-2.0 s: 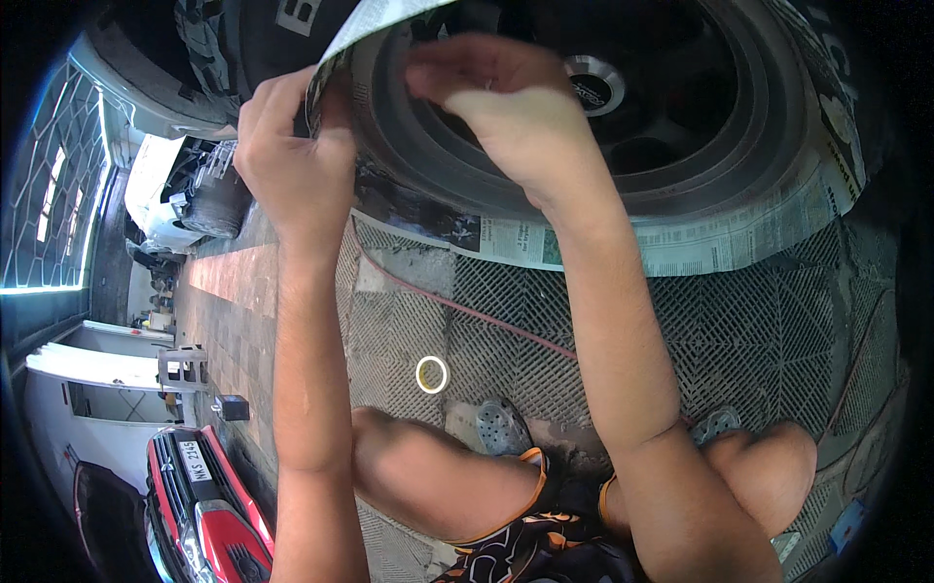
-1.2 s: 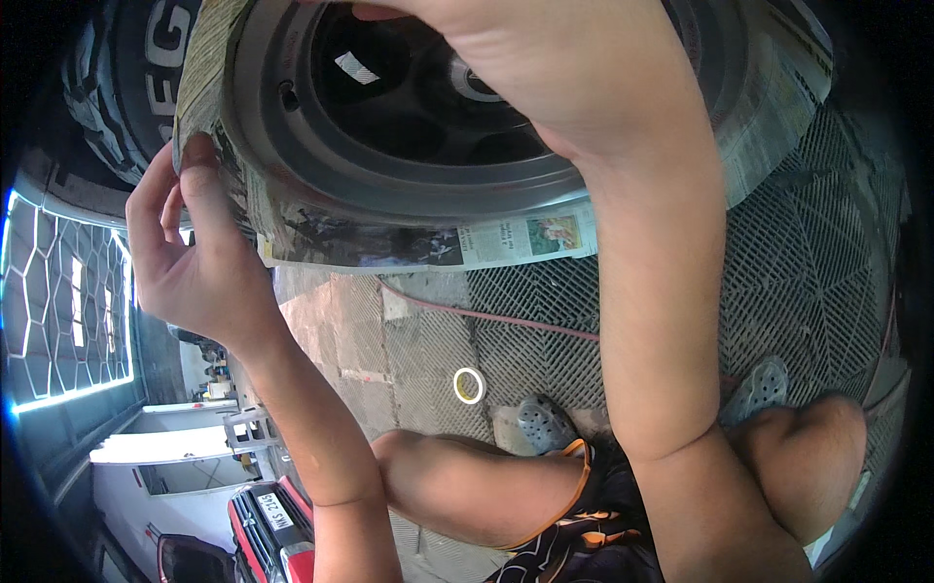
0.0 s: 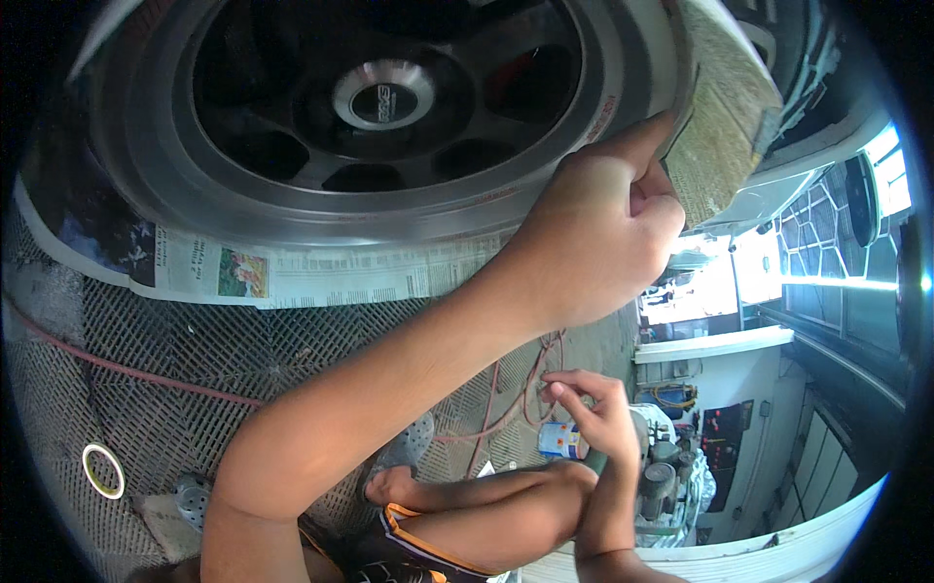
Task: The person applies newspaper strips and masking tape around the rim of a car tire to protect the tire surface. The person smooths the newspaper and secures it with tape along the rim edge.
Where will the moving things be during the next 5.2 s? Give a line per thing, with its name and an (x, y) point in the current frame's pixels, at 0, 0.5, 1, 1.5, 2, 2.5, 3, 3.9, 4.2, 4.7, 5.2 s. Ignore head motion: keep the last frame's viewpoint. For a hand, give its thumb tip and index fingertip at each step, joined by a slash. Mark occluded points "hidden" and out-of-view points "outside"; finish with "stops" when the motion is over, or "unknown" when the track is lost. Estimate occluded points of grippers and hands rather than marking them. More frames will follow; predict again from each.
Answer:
roll of masking tape: (102, 471) (102, 471) (102, 471) (102, 471) (102, 471) (102, 471) (102, 471) (100, 462) (218, 430) (279, 397) (265, 386)
left hand: (667, 206)/(685, 126) (705, 194)/(727, 150) (651, 160)/(687, 133) (648, 193)/(679, 78) (649, 217)/(667, 119) (576, 240)/(612, 171) (493, 260)/(520, 215) (129, 480)/(104, 466) (206, 448)/(207, 442) (281, 450)/(279, 401) (269, 454)/(260, 397)
right hand: (554, 390)/(548, 380) (531, 427)/(521, 413) (528, 428)/(514, 410) (520, 432)/(505, 413) (523, 429)/(508, 410) (521, 428)/(508, 410) (551, 373)/(550, 355) (377, 382)/(369, 377) (299, 411)/(268, 352) (308, 372)/(297, 333) (317, 374)/(311, 338)

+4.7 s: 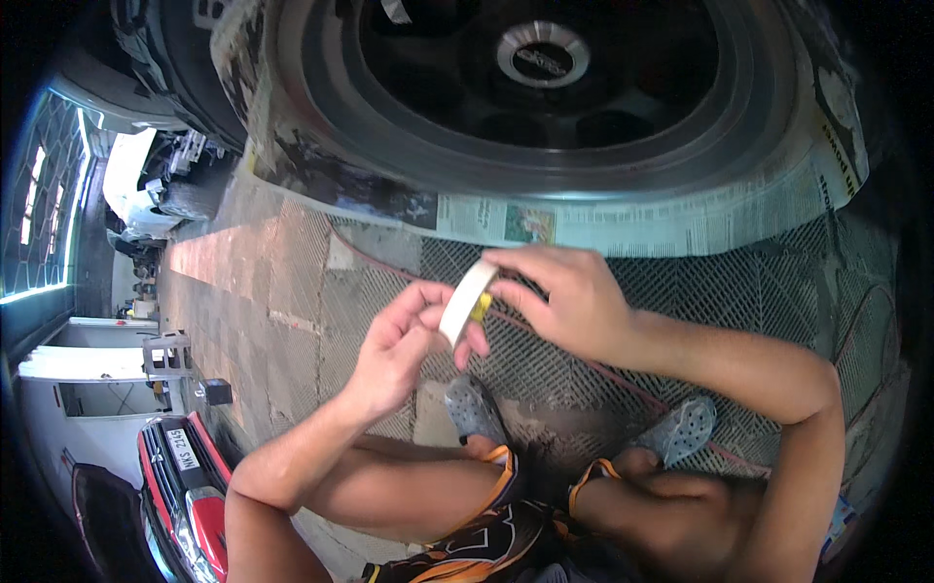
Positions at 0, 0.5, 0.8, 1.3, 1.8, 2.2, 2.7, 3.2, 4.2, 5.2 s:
roll of masking tape: (467, 302) (452, 289) (442, 285) (439, 283) (428, 275) (435, 280) (424, 274) (425, 282) (426, 286) (402, 277)
left hand: (442, 332)/(462, 303) (444, 337)/(455, 298) (449, 338)/(456, 302) (447, 337)/(458, 302) (440, 330)/(453, 296) (444, 335)/(458, 301) (437, 326)/(445, 290) (429, 328)/(439, 291) (435, 329)/(434, 293) (407, 290)/(411, 295)
right hand: (497, 290)/(492, 259) (489, 289)/(484, 260) (483, 291)/(480, 273) (484, 288)/(485, 277) (484, 282)/(487, 270) (484, 293)/(497, 275) (475, 281)/(477, 259) (468, 291)/(476, 270) (468, 279)/(473, 267) (436, 287)/(444, 252)

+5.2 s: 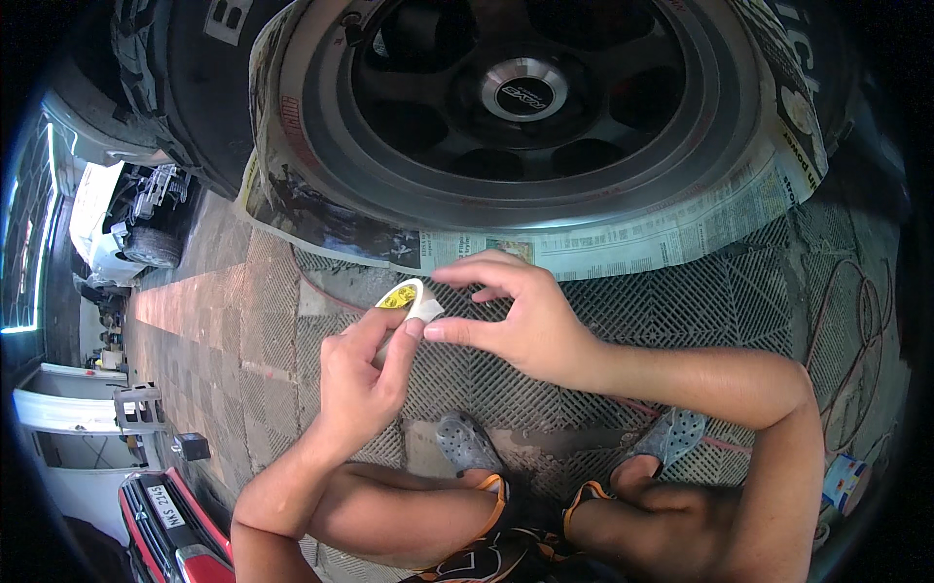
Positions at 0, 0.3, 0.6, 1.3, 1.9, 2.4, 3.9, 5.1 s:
roll of masking tape: (404, 309) (406, 305) (408, 301) (407, 303) (410, 293) (397, 283) (335, 388) (335, 388)
strip of masking tape: hidden hidden hidden hidden (446, 293) (420, 300) (375, 46) hidden
left hand: (408, 322)/(410, 328) (414, 315)/(417, 325) (414, 312)/(420, 324) (398, 310)/(413, 323) (419, 311)/(428, 329) (347, 294)/(372, 314) (332, 70)/(361, 51) (336, 53)/(349, 29)
right hand: (441, 316)/(443, 281) (441, 312)/(434, 298) (442, 308)/(435, 297) (435, 301)/(431, 291) (456, 284)/(455, 287) (472, 257)/(466, 255) (386, 19)/(395, 23) outside

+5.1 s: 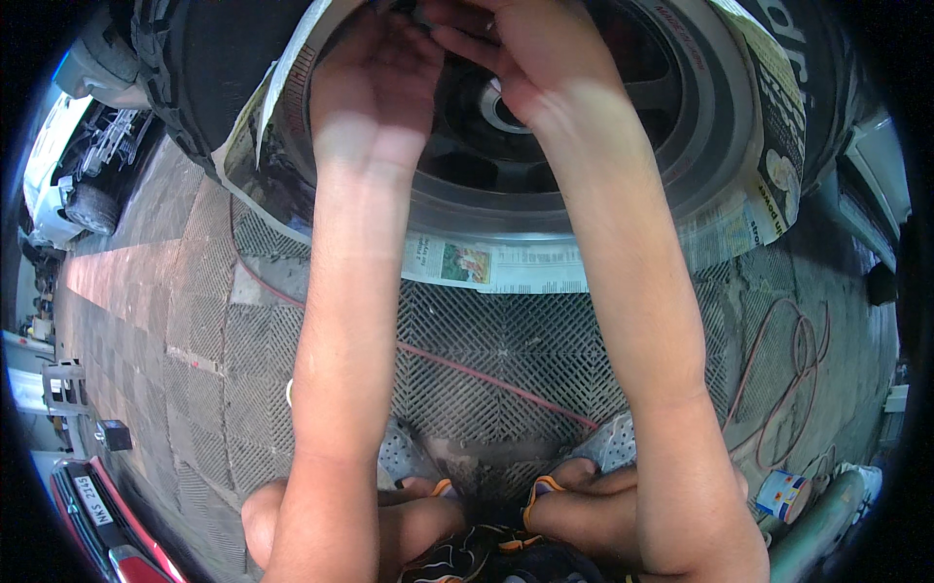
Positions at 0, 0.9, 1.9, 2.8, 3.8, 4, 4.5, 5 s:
left hand: (358, 23)/(379, 3) (356, 16)/(378, 2) (344, 27)/(371, 8) (373, 25)/(400, 20) (345, 36)/(369, 24) (351, 39)/(376, 24) (374, 38)/(400, 34) (366, 96)/(383, 96)
right hand: outside outside outside (433, 5)/(426, 10) outside outside/(435, 2) (436, 3)/(427, 12) (432, 6)/(410, 11)

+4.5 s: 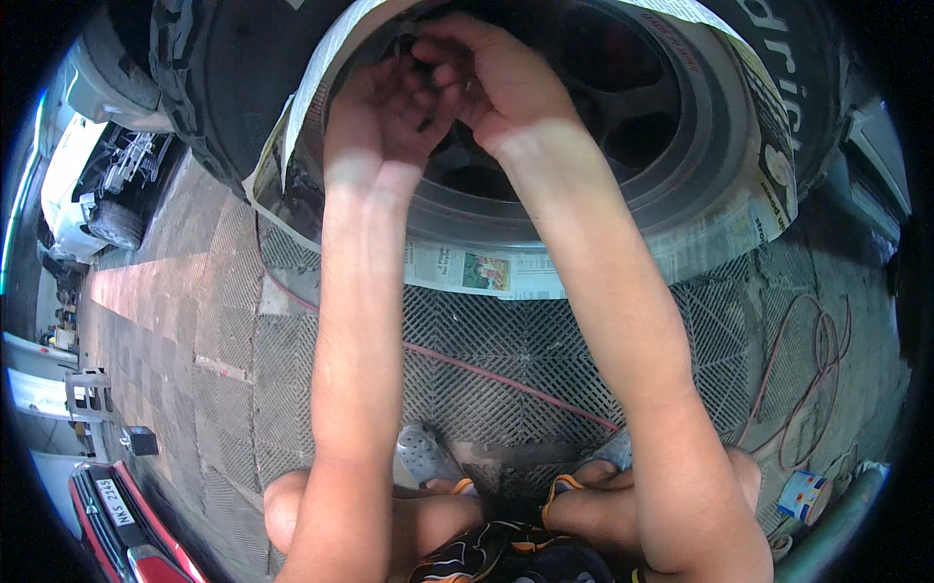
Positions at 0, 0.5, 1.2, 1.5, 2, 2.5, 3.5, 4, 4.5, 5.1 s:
strip of masking tape: (404, 31) (395, 39) (383, 44) (385, 47) (382, 46) (380, 46) (369, 52) (370, 50) (380, 50) (365, 85)
left hand: (381, 64)/(406, 59) (379, 119)/(395, 118) (384, 65)/(380, 61) (396, 64)/(389, 59) (396, 64)/(391, 54) (392, 67)/(382, 55) (363, 69)/(353, 59) (365, 64)/(356, 58) (383, 71)/(372, 71) (359, 106)/(355, 107)
right hand: (435, 28)/(427, 38) (432, 31)/(412, 37) (410, 56)/(408, 39) (404, 60)/(403, 42) (400, 65)/(397, 41) (397, 53)/(393, 34) (419, 31)/(391, 41) (403, 32)/(391, 41) (412, 24)/(401, 35) (401, 18)/(385, 30)

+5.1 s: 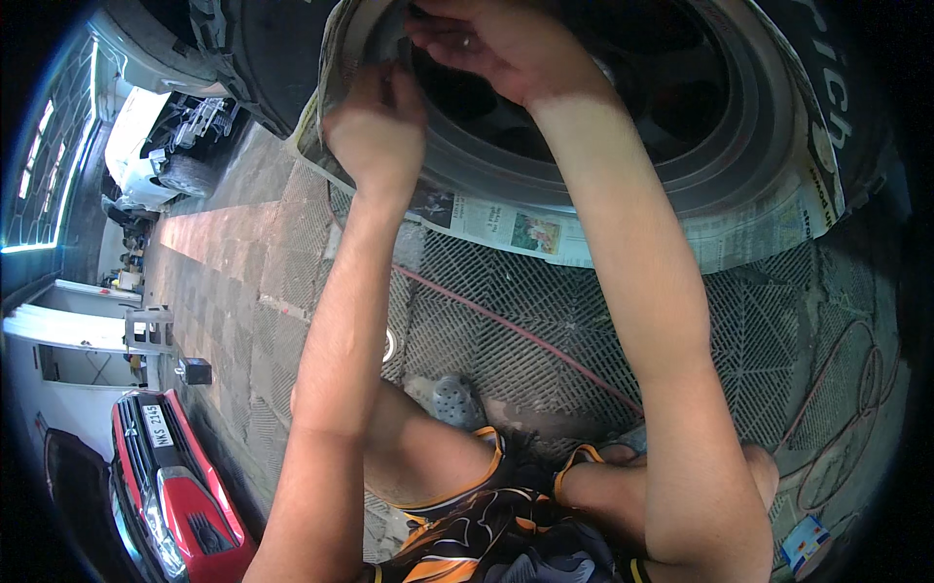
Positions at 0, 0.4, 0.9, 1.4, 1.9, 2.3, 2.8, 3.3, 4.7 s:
strip of masking tape: (401, 52) (398, 49) (406, 38) (404, 70) (388, 64) (397, 41) (410, 12) stops
left hand: (399, 71)/(397, 71) (392, 69)/(393, 73) (399, 64)/(397, 63) (398, 98)/(392, 96) (384, 93)/(381, 92) (392, 62)/(390, 59) (401, 28)/(397, 17) (414, 28)/(405, 23) (375, 31)/(400, 14)
right hand: outside/(414, 3) (431, 10)/(423, 15) (438, 12)/(429, 49) (418, 10)/(410, 12) (422, 2)/(410, 15) (429, 4)/(432, 45) outside/(424, 12) outside/(440, 16) outside

